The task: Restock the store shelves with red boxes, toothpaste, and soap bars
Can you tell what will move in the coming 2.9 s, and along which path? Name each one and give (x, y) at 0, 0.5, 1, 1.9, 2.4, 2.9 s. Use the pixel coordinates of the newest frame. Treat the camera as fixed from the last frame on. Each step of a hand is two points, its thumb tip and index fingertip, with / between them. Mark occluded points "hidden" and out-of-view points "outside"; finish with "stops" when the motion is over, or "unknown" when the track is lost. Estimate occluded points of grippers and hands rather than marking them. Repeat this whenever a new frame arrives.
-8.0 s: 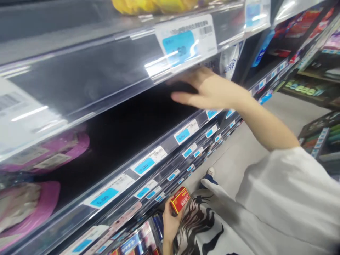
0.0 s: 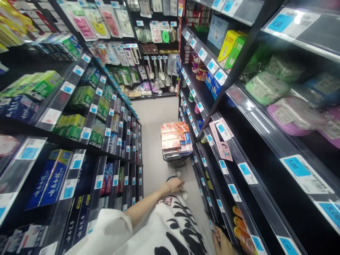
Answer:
red soap box with yellow edges: hidden hidden hidden (172, 164) (181, 210) (185, 252)
right hand: (214, 233)/(212, 228) (199, 198)/(200, 197) (178, 180)/(180, 182) (176, 186)/(185, 176) (177, 216)/(183, 216) outside

